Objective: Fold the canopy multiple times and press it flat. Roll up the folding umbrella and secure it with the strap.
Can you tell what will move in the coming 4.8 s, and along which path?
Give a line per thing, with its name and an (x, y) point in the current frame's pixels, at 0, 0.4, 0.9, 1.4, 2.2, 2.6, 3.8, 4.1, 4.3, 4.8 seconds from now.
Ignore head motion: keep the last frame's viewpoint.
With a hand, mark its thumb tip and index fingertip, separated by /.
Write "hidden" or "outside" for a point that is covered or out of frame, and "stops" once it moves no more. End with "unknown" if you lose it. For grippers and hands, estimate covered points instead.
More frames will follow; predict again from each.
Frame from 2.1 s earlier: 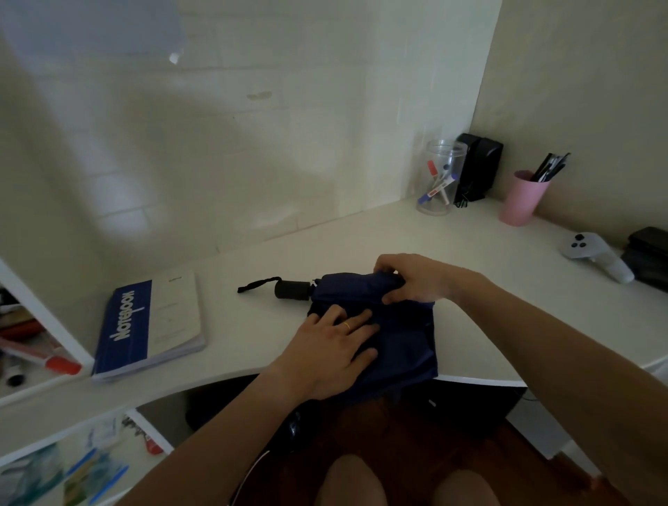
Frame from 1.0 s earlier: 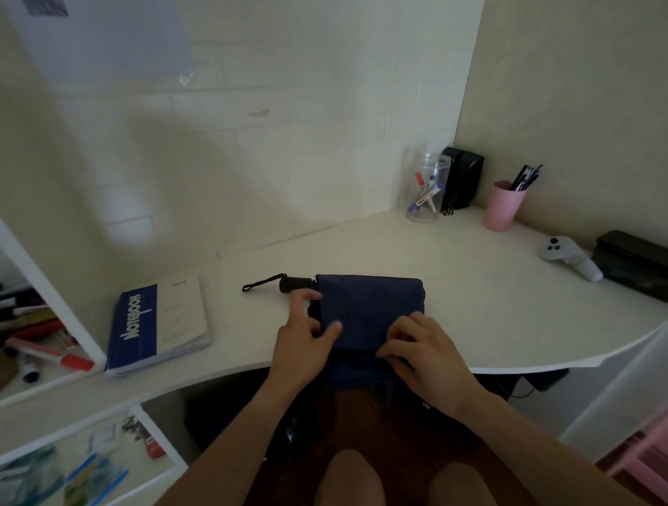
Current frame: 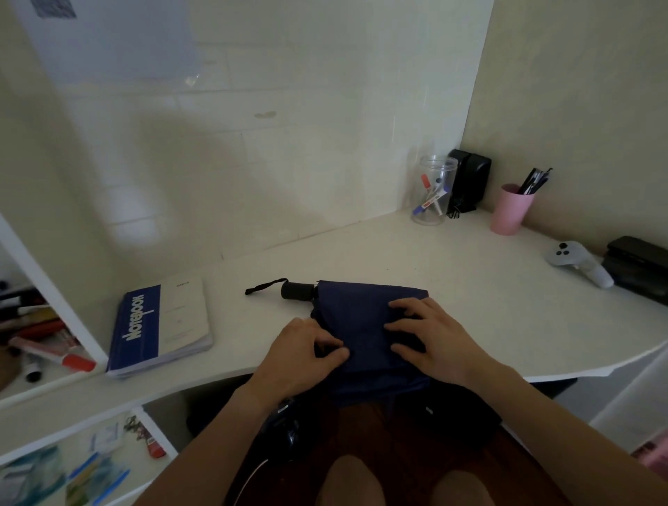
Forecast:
navy folding umbrella: (365, 321) (371, 325) (371, 331) (370, 322) (376, 309) (375, 312) (377, 314) (379, 318) (381, 319) (384, 324)
left hand: (346, 346)/(342, 343) (360, 350)/(370, 317) (353, 357)/(368, 330) (359, 343)/(363, 313) (358, 341)/(365, 306) (354, 284)/(357, 264) (363, 317)/(365, 286) (365, 322)/(371, 302) (374, 326)/(374, 307) (383, 336)/(383, 303)
right hand: (395, 346)/(388, 328) (387, 351)/(377, 317) (371, 320)/(358, 304) (374, 335)/(364, 300) (389, 284)/(388, 273) (391, 300)/(387, 283) (400, 309)/(389, 288) (403, 316)/(398, 299) (407, 321)/(402, 303) (411, 330)/(403, 307)

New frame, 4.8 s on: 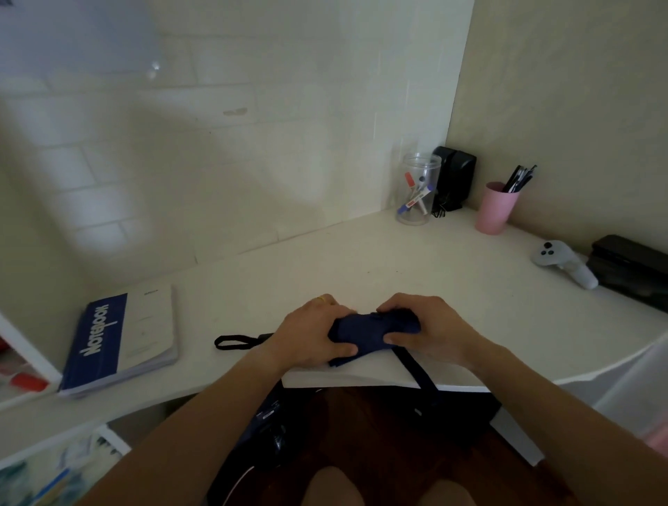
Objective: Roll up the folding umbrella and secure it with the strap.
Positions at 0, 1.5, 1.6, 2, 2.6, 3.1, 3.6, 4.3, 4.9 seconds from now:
navy folding umbrella: (360, 333) (366, 344) (365, 344) (368, 352) (377, 311) (369, 253) (373, 275) (384, 261) (456, 325)
left hand: (358, 346)/(360, 310) (365, 351)/(366, 325) (366, 353)/(367, 326) (360, 366)/(365, 343) (388, 343)/(371, 300) (383, 212)/(382, 220) (374, 180)/(364, 203) (450, 219)/(423, 251) (384, 276)/(386, 255)
right hand: (387, 338)/(380, 315) (396, 330)/(387, 328) (394, 329)/(387, 327) (390, 351)/(379, 337) (409, 302)/(402, 277) (371, 305)/(391, 256) (410, 314)/(413, 298) (436, 324)/(439, 356) (515, 342)/(496, 413)

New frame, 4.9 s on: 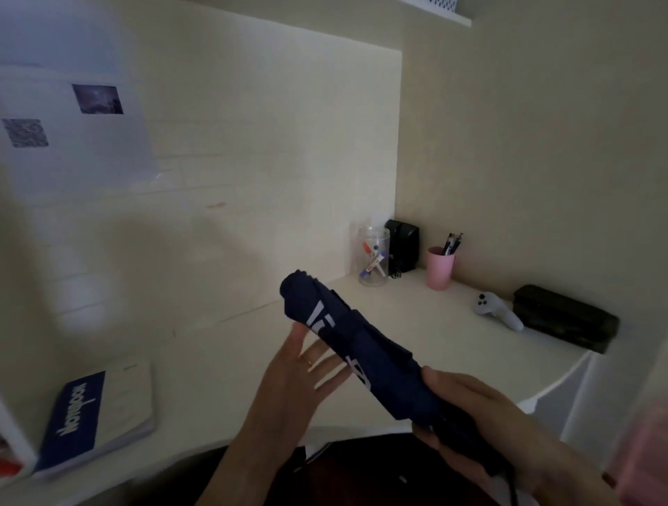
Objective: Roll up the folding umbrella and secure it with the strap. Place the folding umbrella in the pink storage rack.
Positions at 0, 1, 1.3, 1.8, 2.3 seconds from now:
navy folding umbrella: (376, 360) outside outside outside outside
left hand: (323, 328)/(332, 314) outside outside outside outside
right hand: (413, 368)/(407, 423) outside outside outside outside

